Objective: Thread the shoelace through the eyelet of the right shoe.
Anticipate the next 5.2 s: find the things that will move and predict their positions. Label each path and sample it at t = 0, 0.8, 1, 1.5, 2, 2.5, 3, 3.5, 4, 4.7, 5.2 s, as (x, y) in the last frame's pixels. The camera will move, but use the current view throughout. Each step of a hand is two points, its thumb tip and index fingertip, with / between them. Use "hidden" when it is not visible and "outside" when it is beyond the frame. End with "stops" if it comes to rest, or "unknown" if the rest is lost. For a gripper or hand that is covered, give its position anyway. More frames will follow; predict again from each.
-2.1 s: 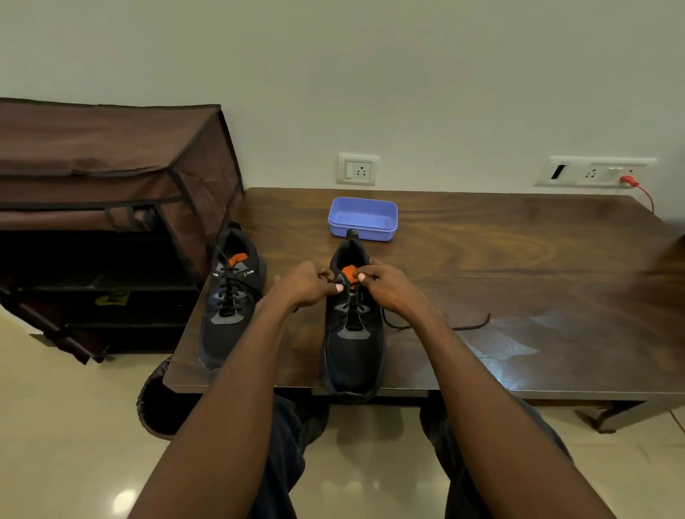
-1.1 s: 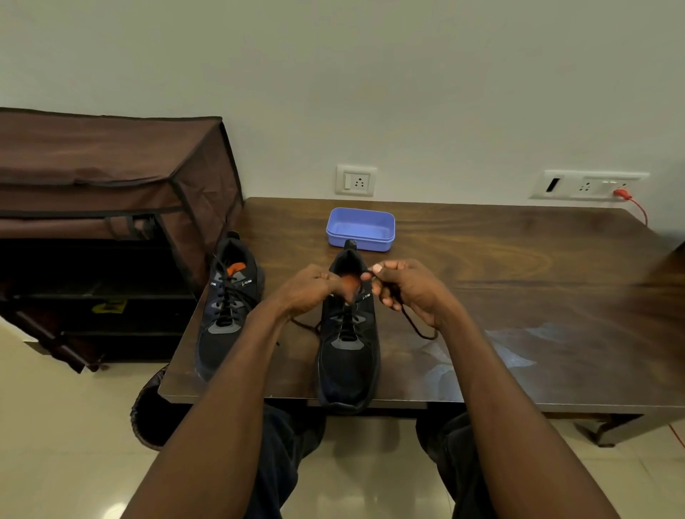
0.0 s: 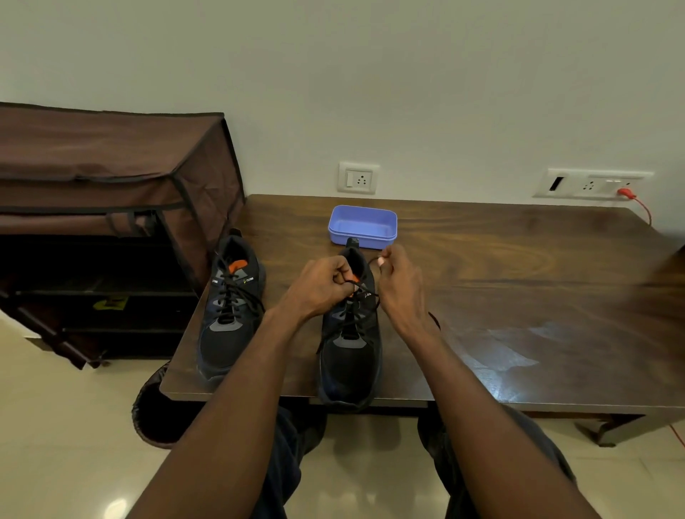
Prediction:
black shoelace: (358, 292) (347, 292) (344, 292) (343, 281) (346, 300) (344, 295) (348, 281) stops
left hand: (349, 285)/(351, 282) (348, 276)/(346, 286) (335, 266)/(339, 273) (241, 271)/(252, 266) (337, 285)/(329, 276) (309, 289)/(312, 295) (341, 252)/(345, 262) (345, 259)/(356, 267) (341, 266)/(339, 267) (348, 274)/(347, 272) (342, 269)/(342, 274)
right hand: (384, 261)/(382, 261) (350, 294)/(345, 278) (356, 287)/(350, 278) (441, 251)/(444, 252) (353, 291)/(353, 285) (374, 288)/(376, 300) (354, 260)/(348, 264) (358, 267)/(351, 252) (359, 278)/(358, 270) (352, 281)/(352, 277) (355, 283)/(351, 285)

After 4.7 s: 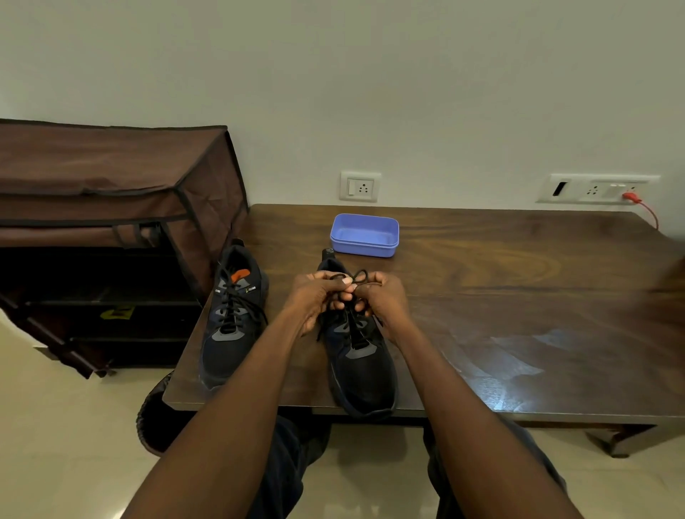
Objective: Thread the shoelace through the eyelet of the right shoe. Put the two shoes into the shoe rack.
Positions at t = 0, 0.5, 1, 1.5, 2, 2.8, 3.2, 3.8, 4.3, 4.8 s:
black sneaker with orange tongue: (358, 340) (359, 342) (356, 339) (355, 338) (353, 342) (354, 341) (354, 329) (361, 331) (350, 349) (313, 372)
black sneaker with orange tongue: (233, 317) (233, 317) (233, 317) (233, 317) (233, 317) (239, 320) (274, 322) (302, 322) (321, 300) (392, 343)
black shoelace: (352, 290) (350, 291) (348, 297) (346, 297) (350, 311) (333, 304) (339, 291) (364, 310) (360, 331) (300, 348)
left hand: (349, 283)/(348, 280) (343, 278)/(343, 283) (343, 281)/(348, 284) (331, 268)/(337, 273) (318, 266)/(323, 273) (249, 287)/(214, 284) (297, 312)/(252, 296) (270, 253)/(262, 259) (286, 260)/(279, 258) (376, 368)/(345, 358)
right hand: (353, 289)/(353, 286) (357, 292)/(352, 293) (358, 293)/(354, 288) (360, 296)/(366, 314) (383, 348)/(396, 356) (325, 313)/(343, 287) (334, 298)/(349, 289) (340, 269)/(308, 255) (371, 280)/(376, 274) (375, 353)/(413, 358)

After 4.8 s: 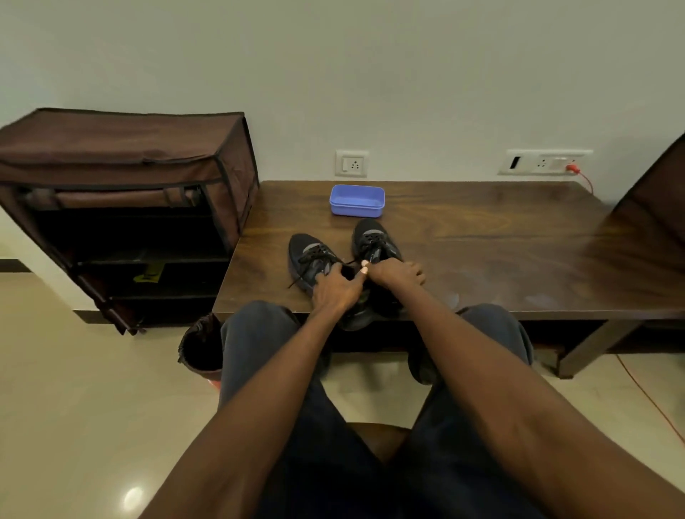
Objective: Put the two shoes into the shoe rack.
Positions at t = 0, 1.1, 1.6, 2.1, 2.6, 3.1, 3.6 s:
black sneaker with orange tongue: (324, 276) (335, 256) (320, 237) (192, 245) (88, 233) (152, 244) (155, 237)
black sneaker with orange tongue: (378, 258) (375, 261) (369, 238) (252, 248) (146, 241) (191, 247) (191, 243)
black shoelace: (315, 260) (333, 244) (316, 230) (187, 238) (88, 229) hidden hidden
left hand: (367, 266)/(345, 272) (365, 294)/(346, 288) (328, 269)/(320, 277) (198, 267)/(187, 279) (77, 262)/(72, 265) (155, 258)/(160, 259) (151, 249)/(159, 229)
right hand: (366, 266)/(394, 274) (362, 308)/(372, 293) (362, 259)/(369, 271) (225, 261)/(238, 270) (110, 246)/(136, 251) (167, 253)/(184, 252) (183, 240)/(197, 230)

